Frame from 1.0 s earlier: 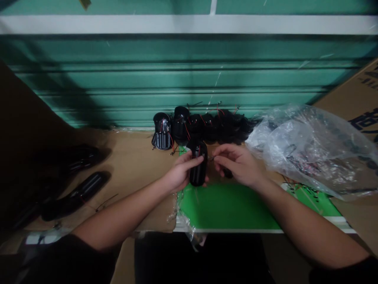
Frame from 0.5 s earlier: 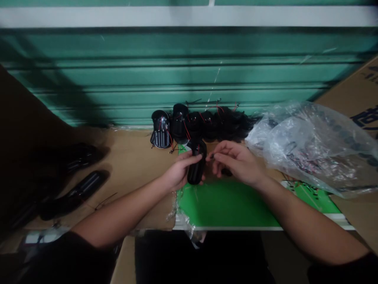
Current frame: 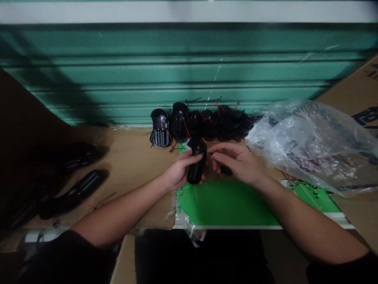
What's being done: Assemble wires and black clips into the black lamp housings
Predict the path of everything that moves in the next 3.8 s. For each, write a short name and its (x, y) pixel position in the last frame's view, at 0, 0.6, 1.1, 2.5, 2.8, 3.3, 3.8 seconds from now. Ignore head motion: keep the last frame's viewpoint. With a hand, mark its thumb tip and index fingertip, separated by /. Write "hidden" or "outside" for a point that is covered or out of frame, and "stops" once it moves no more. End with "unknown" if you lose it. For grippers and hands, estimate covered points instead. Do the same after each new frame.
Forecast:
small black clip: (210, 155) (208, 158) (208, 159) (208, 163) (209, 166) (209, 166) (208, 161)
left hand: (204, 157)/(204, 156) (205, 158)/(206, 156) (208, 159)/(206, 155) (209, 161)/(201, 156) (211, 165)/(203, 156) (212, 166)/(204, 157) (207, 161)/(203, 157)
right hand: (213, 156)/(207, 153) (211, 160)/(209, 158) (210, 160)/(209, 158) (207, 168)/(213, 166) (207, 172)/(217, 170) (206, 174)/(217, 171) (207, 163)/(211, 164)

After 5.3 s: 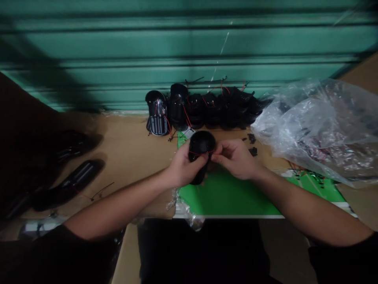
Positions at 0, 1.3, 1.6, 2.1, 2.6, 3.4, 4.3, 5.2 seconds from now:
black lamp housing with wires: (200, 157) (197, 153) (198, 155) (200, 158) (201, 157) (195, 152) stops
small black clip: (210, 155) (208, 151) (209, 152) (211, 156) (211, 156) (205, 147) stops
left hand: (214, 154)/(206, 148) (208, 150)/(202, 146) (210, 152)/(203, 147) (215, 156)/(206, 150) (214, 155)/(204, 148) (205, 147)/(198, 144) (207, 149)/(199, 144) (211, 153)/(197, 142)
right hand: (208, 162)/(216, 159) (208, 152)/(210, 154) (207, 158)/(212, 156) (208, 163)/(217, 160) (208, 162)/(217, 159) (211, 150)/(208, 150) stops

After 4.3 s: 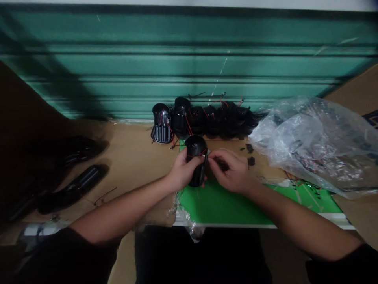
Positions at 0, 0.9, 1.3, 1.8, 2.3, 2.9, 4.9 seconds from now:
black lamp housing with wires: (196, 161) (197, 161) (197, 160) (196, 161) (194, 176) (214, 105) hidden
left hand: (208, 157)/(200, 153) (212, 161)/(198, 151) (210, 161)/(197, 150) (209, 165)/(203, 151) (198, 168)/(206, 156) (168, 130)/(166, 138) unknown
right hand: (212, 160)/(209, 160) (211, 160)/(210, 160) (211, 160)/(210, 159) (212, 159)/(212, 153) (220, 172)/(216, 164) (225, 110)/(226, 102) (241, 152)/(236, 152)

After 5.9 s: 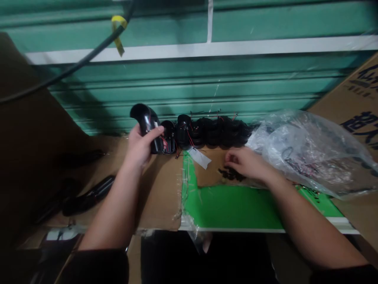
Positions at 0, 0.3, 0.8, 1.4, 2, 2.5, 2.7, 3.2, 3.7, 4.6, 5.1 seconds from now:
black lamp housing with wires: (150, 129) (195, 159) (199, 166) (196, 164) (197, 167) (198, 166) (198, 165) (197, 165) (162, 136) (153, 140) (152, 139)
left hand: (165, 128)/(157, 129) (201, 155)/(201, 157) (205, 160)/(205, 162) (201, 158)/(200, 161) (204, 160)/(204, 166) (205, 160)/(203, 163) (205, 159)/(203, 161) (205, 159)/(201, 161) (169, 133)/(163, 134) (150, 140)/(141, 141) (99, 198)/(70, 184)
right hand: (227, 163)/(227, 163) (220, 161)/(222, 162) (217, 161)/(218, 155) (212, 154)/(210, 152) (207, 166)/(208, 162) (210, 165)/(207, 164) (211, 164)/(207, 163) (210, 164)/(207, 163) (210, 167)/(207, 163) (205, 173)/(203, 172) (204, 178)/(201, 177)

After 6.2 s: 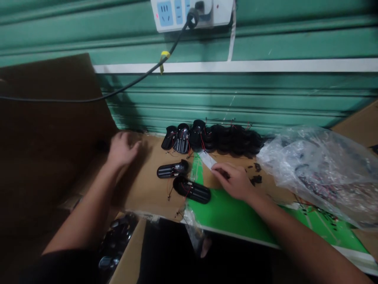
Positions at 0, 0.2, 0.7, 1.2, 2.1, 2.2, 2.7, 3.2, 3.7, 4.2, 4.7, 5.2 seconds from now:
black lamp housing with wires: (192, 190) (192, 190) (192, 190) (192, 190) (192, 190) (192, 190) (192, 190) (192, 190) (192, 190) (203, 192) (200, 200) (202, 199)
black lamp housing with wires: (111, 145) (114, 147) (160, 137) (202, 150) (209, 164) (209, 164) (212, 155) (209, 161) (207, 164) (200, 151) (206, 156) (208, 163)
left hand: (142, 143)/(134, 138) (132, 147)/(115, 141) (167, 138)/(168, 136) (216, 150)/(208, 150) (204, 164)/(215, 154) (206, 162)/(215, 149) (210, 152)/(214, 150) (216, 155)/(215, 155) (214, 158)/(212, 160) (207, 147)/(203, 147) (214, 154)/(210, 154) (214, 160)/(214, 163)
right hand: (214, 171)/(212, 171) (213, 172)/(211, 172) (213, 171)/(211, 170) (215, 168)/(216, 169) (217, 165)/(222, 170) (215, 167)/(223, 170) (217, 166)/(225, 169) (223, 158)/(226, 162) (220, 161)/(223, 164) (208, 189)/(210, 189) (207, 196)/(210, 195) (222, 161)/(225, 165)

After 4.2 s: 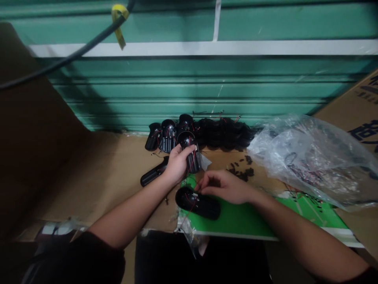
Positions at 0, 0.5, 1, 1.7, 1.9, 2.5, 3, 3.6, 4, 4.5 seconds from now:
black lamp housing with wires: (198, 203) (195, 212) stops
black lamp housing with wires: (190, 151) (197, 156) (200, 164) (199, 163) (199, 163) (198, 166) stops
left hand: (196, 145)/(193, 146) (205, 153)/(201, 153) (206, 160)/(206, 161) (207, 160)/(204, 159) (208, 161)/(204, 159) (204, 161)/(206, 163) (209, 163)/(206, 162) (208, 162)/(207, 162) (207, 161)/(206, 161) (207, 162)/(209, 162)
right hand: (202, 192)/(204, 191) (202, 201)/(204, 199) (215, 160)/(218, 164) (214, 159)/(214, 157) (215, 158)/(215, 157) (215, 162)/(215, 161) (212, 162)/(212, 162) (212, 162)/(213, 161) (215, 160)/(214, 159) (211, 164)/(210, 161)

